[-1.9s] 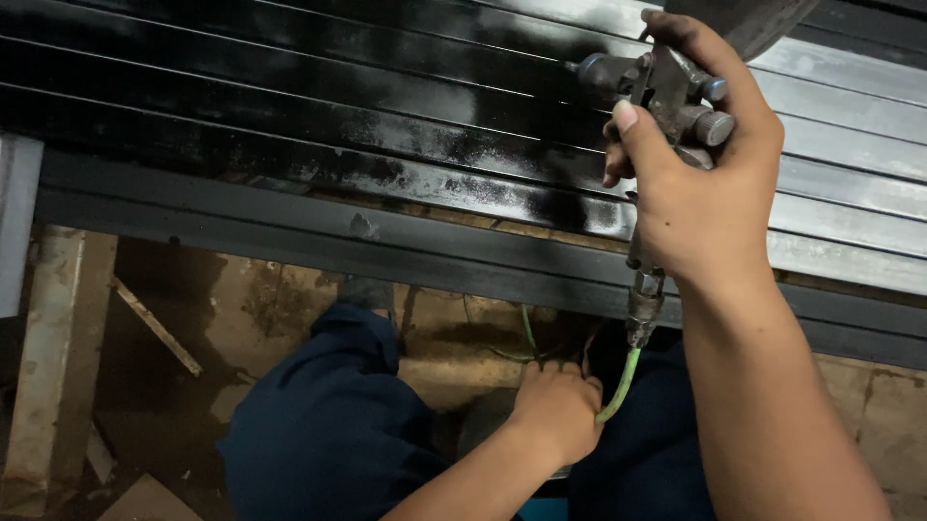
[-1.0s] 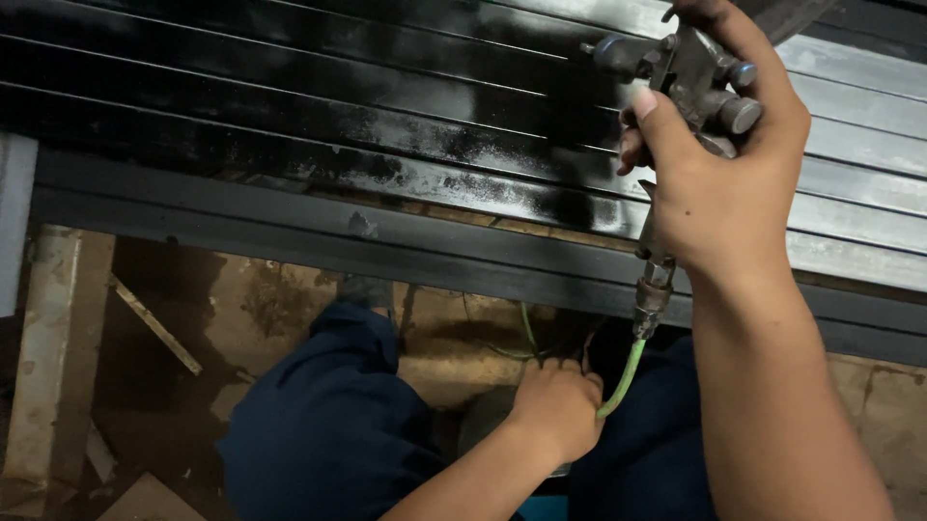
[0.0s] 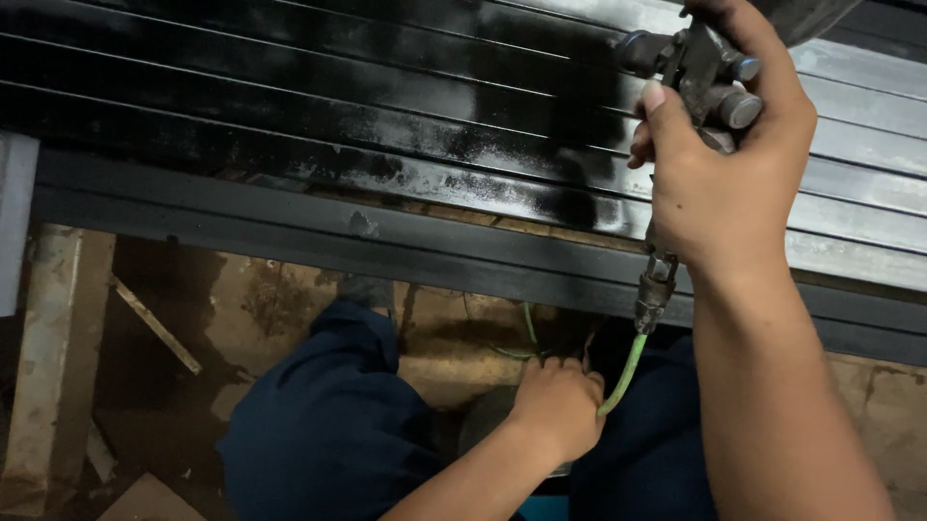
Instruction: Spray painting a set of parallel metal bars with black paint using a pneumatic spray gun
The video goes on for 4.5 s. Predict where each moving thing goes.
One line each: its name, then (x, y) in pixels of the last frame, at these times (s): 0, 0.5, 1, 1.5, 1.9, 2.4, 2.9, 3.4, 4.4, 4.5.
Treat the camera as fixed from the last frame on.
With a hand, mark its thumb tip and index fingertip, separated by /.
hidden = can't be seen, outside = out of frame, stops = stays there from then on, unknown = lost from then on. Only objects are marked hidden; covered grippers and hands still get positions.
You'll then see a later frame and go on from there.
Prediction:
metal spray gun with paint cup: (698, 78) (693, 54) (649, 40) (659, 34) (712, 40) (704, 36) (656, 25) (639, 36) (716, 14) (707, 9)
green air hose: (617, 395) (630, 392) (616, 382) (617, 378) (629, 382) (632, 383) (620, 381) (620, 381) (635, 372) (633, 371)
left hand: (601, 411)/(591, 397) (620, 410)/(610, 397) (612, 398)/(601, 387) (611, 395)/(598, 388) (613, 402)/(602, 391) (613, 400)/(603, 396) (613, 399)/(600, 390) (612, 407)/(600, 392) (625, 380)/(593, 375) (621, 385)/(593, 373)
right hand: (656, 89)/(691, 4) (648, 64)/outside (605, 51)/outside (615, 52)/outside (670, 62)/outside (662, 61)/outside (604, 47)/outside (597, 57)/outside (668, 28)/outside (660, 25)/outside

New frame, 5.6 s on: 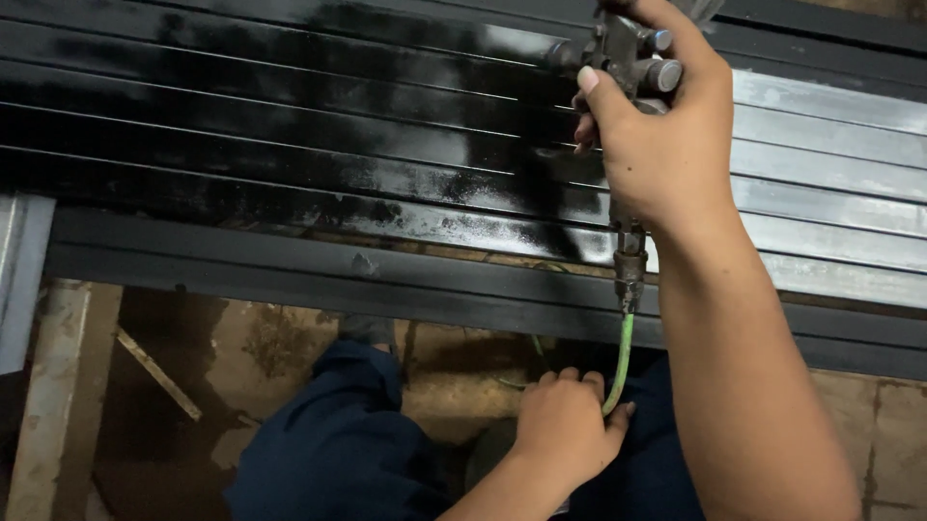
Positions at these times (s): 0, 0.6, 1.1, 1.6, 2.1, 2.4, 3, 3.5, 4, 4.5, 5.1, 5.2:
metal spray gun with paint cup: (620, 58) (687, 59) (671, 53) (631, 51) (626, 49) (645, 50) (699, 49) (670, 47) (649, 42) (648, 46) (673, 45) (686, 44)
green air hose: (617, 389) (636, 387) (636, 388) (623, 387) (619, 388) (625, 386) (642, 387) (637, 385) (627, 380) (621, 379) (628, 382) (631, 379)
right hand: (588, 74)/(611, 11) (661, 71)/(681, 14) (632, 64)/(657, 47) (592, 56)/(620, 50) (584, 53)/(617, 43) (610, 54)/(637, 47) (668, 55)/(697, 45) (622, 56)/(665, 68) (602, 45)/(640, 51) (604, 41)/(647, 25) (630, 47)/(662, 54) (642, 47)/(677, 51)

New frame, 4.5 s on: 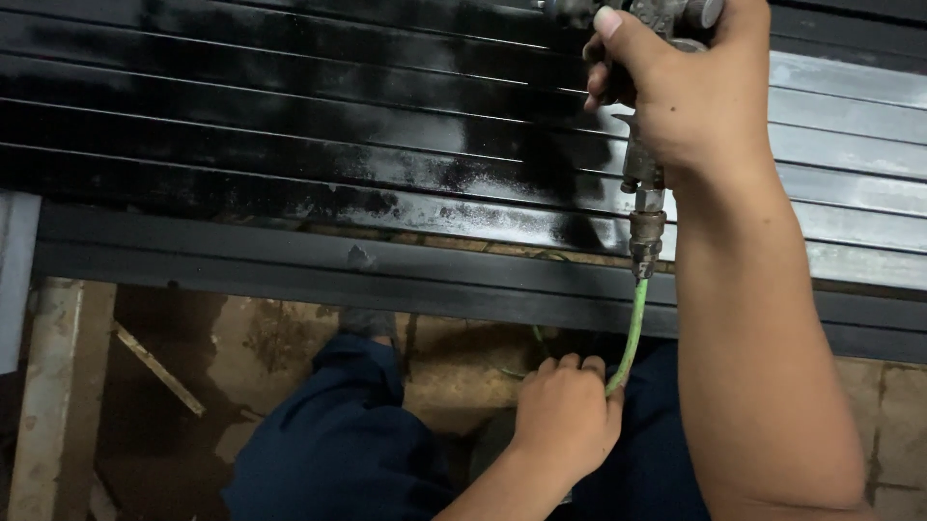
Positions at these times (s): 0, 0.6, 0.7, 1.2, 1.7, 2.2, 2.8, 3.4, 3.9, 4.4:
metal spray gun with paint cup: (652, 17) (679, 15) (693, 14) (695, 19) (644, 20) (623, 29) (805, 72) outside outside (833, 382)
green air hose: (624, 368) (631, 370) (634, 368) (638, 372) (625, 370) (632, 377) (665, 416) outside outside outside
left hand: (618, 389)/(594, 385) (618, 393)/(596, 383) (617, 393)/(597, 382) (618, 397)/(599, 387) (618, 394)/(595, 387) (617, 400)/(596, 386) (654, 433)/(624, 404) (612, 511)/(599, 514) outside/(628, 515) outside/(617, 500)
right hand: (605, 13)/outside (633, 19)/(667, 26) (645, 19)/(684, 22) (650, 27)/(686, 12) (595, 17)/(636, 41) (583, 45)/(610, 38) (790, 45)/outside (868, 378)/(905, 329) (917, 392)/outside (790, 385)/(788, 337)

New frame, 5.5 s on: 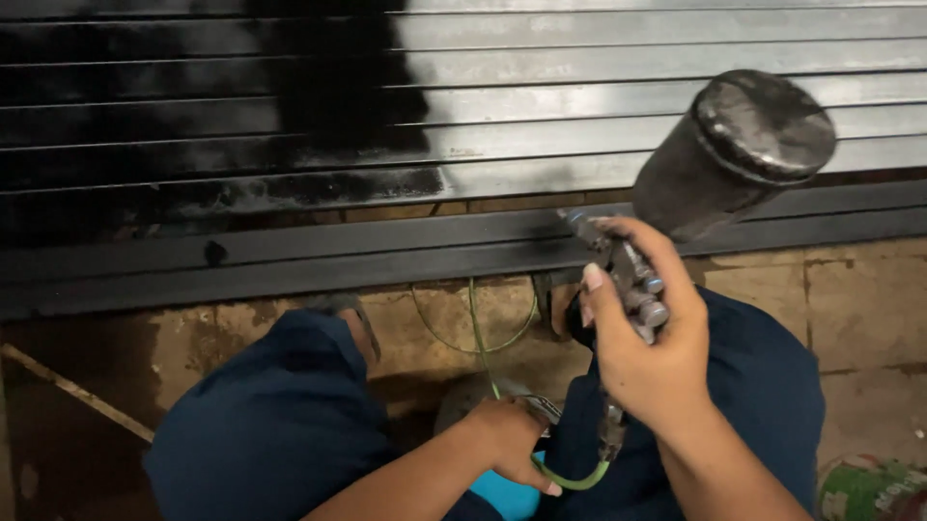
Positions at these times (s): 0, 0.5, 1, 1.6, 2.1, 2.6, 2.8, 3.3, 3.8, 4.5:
metal spray gun with paint cup: (629, 263) (662, 250) (601, 256) (553, 265) (670, 272) (679, 286) (659, 281) (611, 289) (553, 286) (561, 274)
left hand: (557, 494)/(536, 434) (566, 486)/(545, 437) (562, 488)/(543, 435) (557, 487)/(543, 435) (571, 487)/(555, 445) (556, 485)/(557, 447) (556, 485)/(556, 447) (555, 487)/(552, 451) (551, 481)/(523, 467) (548, 483)/(530, 464)
right hand: (593, 272)/(599, 228) (629, 255)/(644, 209) (570, 267)/(576, 211) (525, 276)/(521, 228) (641, 283)/(658, 218) (649, 285)/(667, 240) (631, 284)/(646, 239) (580, 292)/(592, 244) (525, 296)/(531, 245) (532, 282)/(539, 231)

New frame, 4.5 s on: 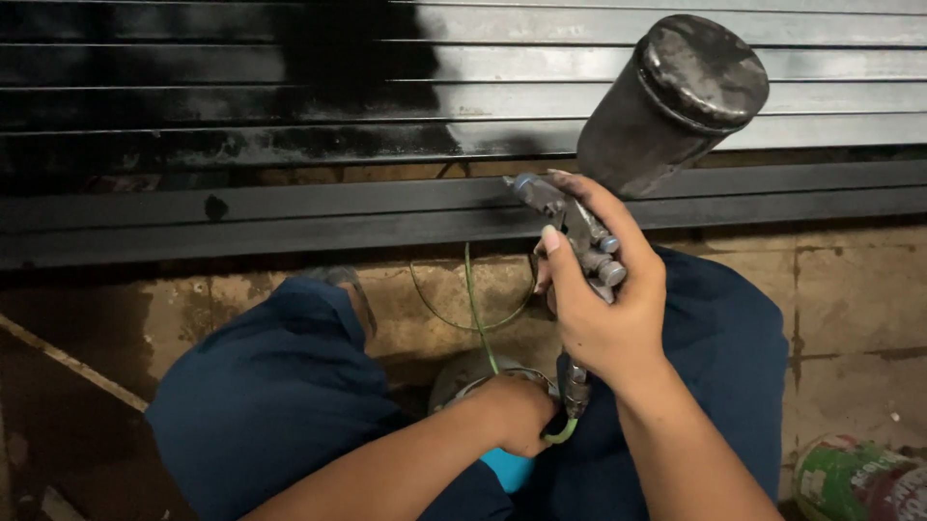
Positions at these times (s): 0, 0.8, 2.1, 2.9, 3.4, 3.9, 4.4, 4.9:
metal spray gun with paint cup: (579, 226) (663, 217) (551, 219) (556, 189) (590, 186) (632, 182) (682, 175) (673, 183)
green air hose: (556, 439) (568, 437) (563, 437) (559, 427) (564, 428) (571, 426) (582, 421) (584, 427)
left hand: (548, 448)/(530, 431) (561, 450)/(549, 414) (560, 447)/(532, 435) (562, 437)/(536, 435) (562, 439)/(533, 438) (570, 439)/(542, 427) (572, 431)/(532, 432) (568, 432)/(540, 428)
right hand: (551, 233)/(559, 183) (637, 216)/(650, 174) (523, 229)/(522, 180) (528, 199)/(533, 146) (558, 192)/(567, 140) (603, 182)/(612, 139) (656, 174)/(672, 126) (643, 182)/(656, 134)

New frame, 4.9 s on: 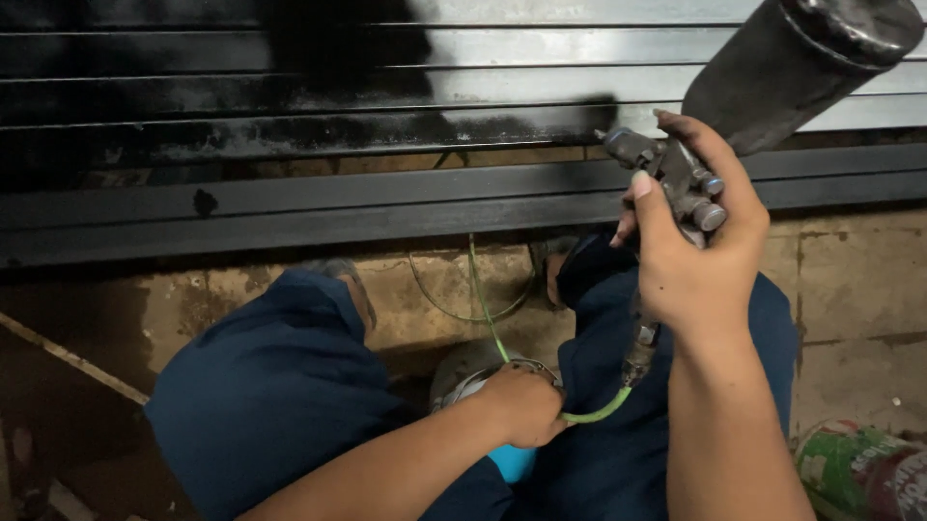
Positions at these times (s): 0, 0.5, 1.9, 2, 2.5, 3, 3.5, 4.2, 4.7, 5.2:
metal spray gun with paint cup: (678, 171) (611, 173) (562, 167) (574, 167) (675, 167) (662, 184) (686, 186) (597, 198) (555, 182) (591, 170)
green air hose: (585, 418) (578, 419) (573, 417) (575, 418) (588, 419) (592, 433) (592, 431) (585, 438) (576, 424) (578, 423)
right hand: (647, 171)/(660, 119) (578, 181)/(586, 128) (536, 177)/(540, 124) (547, 177)/(552, 125) (648, 168)/(666, 112) (631, 188)/(640, 134) (657, 185)/(670, 135) (564, 209)/(571, 155) (522, 191)/(524, 134) (559, 177)/(572, 122)

